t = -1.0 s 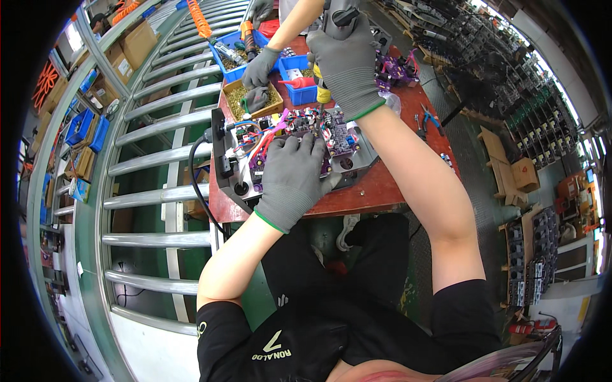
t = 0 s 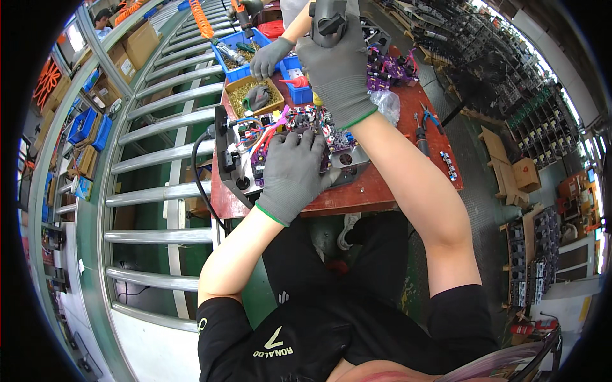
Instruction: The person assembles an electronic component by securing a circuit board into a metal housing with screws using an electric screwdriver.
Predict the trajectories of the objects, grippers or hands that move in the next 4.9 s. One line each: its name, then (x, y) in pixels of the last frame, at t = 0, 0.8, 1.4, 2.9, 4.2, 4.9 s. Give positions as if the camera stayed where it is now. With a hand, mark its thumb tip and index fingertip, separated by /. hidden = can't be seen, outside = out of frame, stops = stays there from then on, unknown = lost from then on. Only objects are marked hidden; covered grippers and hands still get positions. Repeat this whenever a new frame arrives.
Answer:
gray and yellow power screwdriver: (327, 31) (325, 31) (329, 32) (509, 43) (479, 47) (517, 53)
left hand: (333, 170)/(317, 134) (334, 170)/(317, 134) (335, 170)/(315, 135) (321, 144)/(308, 139) (301, 87)/(296, 83) (298, 49)/(302, 52)
right hand: (298, 38)/(315, 27) (301, 40)/(319, 29) (299, 43)/(318, 32) (528, 10)/outside (485, 23)/(485, 17) (524, 32)/(521, 26)

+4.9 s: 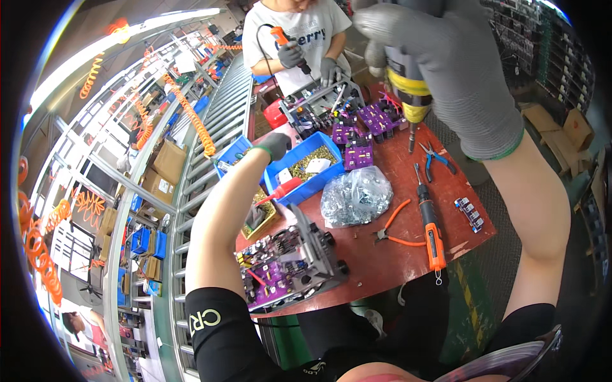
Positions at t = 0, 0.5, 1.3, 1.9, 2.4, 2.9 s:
gray and yellow power screwdriver: (405, 62) hidden hidden (417, 320) hidden hidden
left hand: (283, 147)/(290, 146) (315, 307)/(336, 296) (353, 315)/(356, 302) (344, 325)/(345, 315) (425, 381)/(439, 373) outside

